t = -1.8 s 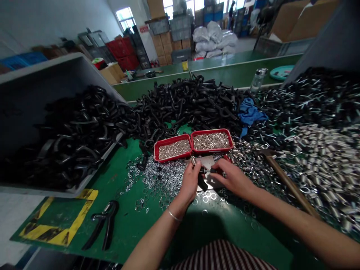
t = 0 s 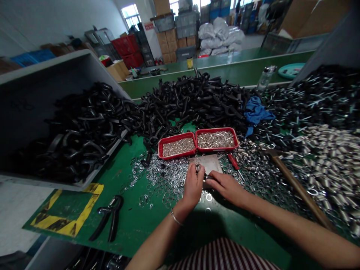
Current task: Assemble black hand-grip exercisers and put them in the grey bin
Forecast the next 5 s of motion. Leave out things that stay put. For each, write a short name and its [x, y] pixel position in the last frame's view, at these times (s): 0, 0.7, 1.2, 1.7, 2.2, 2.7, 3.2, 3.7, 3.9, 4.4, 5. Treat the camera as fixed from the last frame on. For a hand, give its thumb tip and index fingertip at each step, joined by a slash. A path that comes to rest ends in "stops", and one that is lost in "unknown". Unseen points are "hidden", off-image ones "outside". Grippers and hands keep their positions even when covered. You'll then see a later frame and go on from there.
black grip handle with spring: [206, 182] [206, 186] [203, 172] [203, 172] [203, 172] [205, 172] [205, 171] [203, 171] [203, 171] [217, 181] [220, 170]
wooden-handled hammer: [298, 186] [298, 186] [298, 186] [297, 181] [277, 180] [253, 179] [243, 170] [259, 177] [266, 170] [275, 181] [275, 181]
left hand: [202, 167]/[203, 169] [206, 171]/[207, 173] [211, 147]/[210, 147] [206, 138]/[209, 138] [191, 163]/[194, 164] [204, 164]/[204, 165] [210, 180]/[202, 156] [209, 179]/[200, 160] [210, 179]/[200, 164] [169, 154]/[173, 147] [155, 137]/[156, 136]
right hand: [208, 179]/[209, 186] [210, 179]/[206, 198] [257, 178]/[249, 178] [284, 174]/[286, 173] unknown

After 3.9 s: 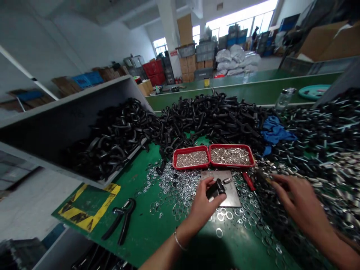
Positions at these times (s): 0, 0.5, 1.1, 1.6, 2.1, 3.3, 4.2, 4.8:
black grip handle with spring: [217, 188] [231, 201] [235, 189] [236, 204] [233, 208] [226, 212] [218, 196] [218, 196]
wooden-handled hammer: [287, 197] [298, 211] stops
black hooked grip handle: hidden hidden hidden [174, 154] [214, 201] [221, 206] [210, 188] [210, 188]
left hand: [224, 197]/[214, 179] [184, 166]/[188, 160] [171, 149]/[172, 147] [174, 150]/[173, 149] [219, 181]/[223, 186] [241, 227]/[226, 200] [218, 155]/[219, 156] [215, 152]/[216, 153]
right hand: [268, 187]/[265, 181] [245, 209]/[241, 200] [244, 179]/[241, 177] [235, 180]/[228, 187] [229, 184]/[235, 192] [227, 203]/[226, 207] [225, 156]/[226, 158] [227, 174]/[228, 177]

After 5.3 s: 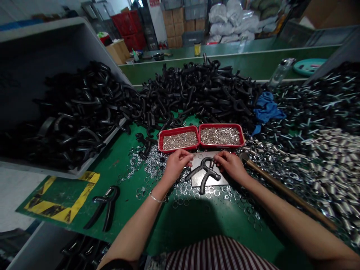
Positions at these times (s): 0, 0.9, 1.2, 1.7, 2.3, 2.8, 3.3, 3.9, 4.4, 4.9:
black grip handle with spring: [208, 176] [212, 177] [212, 178] [213, 176] [212, 168] [205, 176] [203, 172] stops
wooden-handled hammer: [284, 191] [283, 163] [302, 164] [259, 179] [277, 170] [294, 175] stops
black hooked grip handle: [199, 169] [209, 164] [208, 165] [208, 163] [208, 165] [218, 173] [214, 174] stops
red-handled screwdriver: [237, 162] [237, 162] [237, 162] [237, 162] [237, 162] [234, 159] [245, 149] [220, 153] [216, 146] [244, 158]
left hand: [193, 155]/[191, 156] [212, 173]/[209, 170] [211, 181]/[211, 171] [211, 178]/[211, 169] [210, 171]/[204, 155] [211, 177]/[204, 165] [207, 174]/[203, 165] [208, 175]/[202, 164] [208, 175]/[201, 164] [193, 150]/[193, 150]
right hand: [216, 156]/[216, 160] [260, 172]/[259, 162] [265, 163]/[264, 162] [237, 169]/[235, 167] [260, 155]/[258, 157] [233, 159]/[239, 160] [235, 151]/[237, 149] [213, 154]/[216, 154] [212, 141]/[210, 147] [244, 148]/[247, 148]

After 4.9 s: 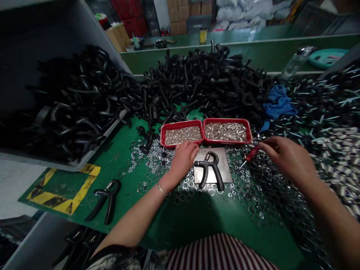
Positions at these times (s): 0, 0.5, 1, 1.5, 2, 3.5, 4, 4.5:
wooden-handled hammer: [307, 176] [307, 176] [307, 176] [307, 176] [307, 176] [322, 174] [323, 179] [328, 187]
black hooked grip handle: [217, 171] [217, 171] [217, 171] [218, 174] [217, 181] [222, 172] [221, 171] [220, 169]
red-handled screwdriver: [251, 155] [258, 158] stops
left hand: [198, 146]/[198, 145] [178, 132]/[181, 132] [181, 130]/[181, 131] [180, 128]/[182, 128] [207, 162]/[208, 165] [209, 164]/[213, 164] unknown
right hand: [253, 145]/[256, 145] [193, 132]/[194, 131] [202, 131]/[201, 132] [214, 164]/[213, 165] [213, 162]/[212, 165] [303, 169]/[296, 163] [306, 171]/[302, 166] [300, 160]/[292, 167]

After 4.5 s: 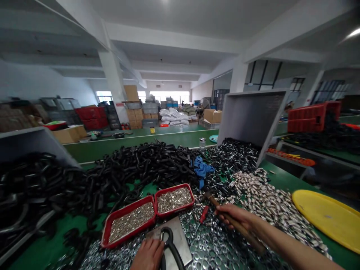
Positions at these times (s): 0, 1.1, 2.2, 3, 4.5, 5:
black grip handle with spring: [162, 257] [158, 262] [158, 262] [161, 263] outside outside
wooden-handled hammer: [234, 222] [184, 245] [187, 237] [191, 232] hidden [208, 226]
black hooked grip handle: [173, 250] [174, 254] [174, 254] [175, 254] outside outside
left hand: [157, 248]/[165, 244] [129, 218]/[130, 218] [154, 229]/[156, 232] [161, 234]/[162, 235] outside outside
right hand: [217, 207]/[219, 215] [185, 248]/[193, 252] [188, 240]/[194, 254] [193, 236]/[195, 245] unknown

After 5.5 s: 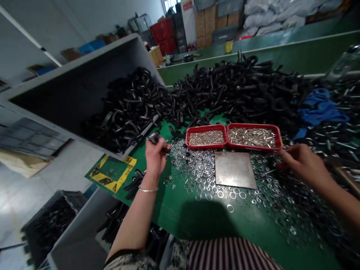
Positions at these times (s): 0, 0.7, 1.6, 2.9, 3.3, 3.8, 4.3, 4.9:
black grip handle: [157, 141] [176, 157] [222, 166] [230, 164] [240, 174] [232, 168] [236, 171] [236, 168]
small metal spring: hidden [238, 181] [250, 177] [250, 170] [253, 170] [256, 166] [255, 168] [259, 169]
left hand: [165, 140]/[161, 137] [173, 161]/[176, 159] [231, 167]/[228, 163] [237, 169]/[233, 159] [238, 175]/[243, 174] [236, 174]/[239, 161] [244, 177]/[239, 168] [243, 173]/[238, 161]
right hand: [279, 152]/[286, 154] [240, 182]/[238, 180] [252, 171]/[251, 172] [249, 168]/[250, 167] [254, 165]/[254, 168] [255, 166]/[256, 164] [251, 168]/[250, 166] [262, 166]/[260, 163]

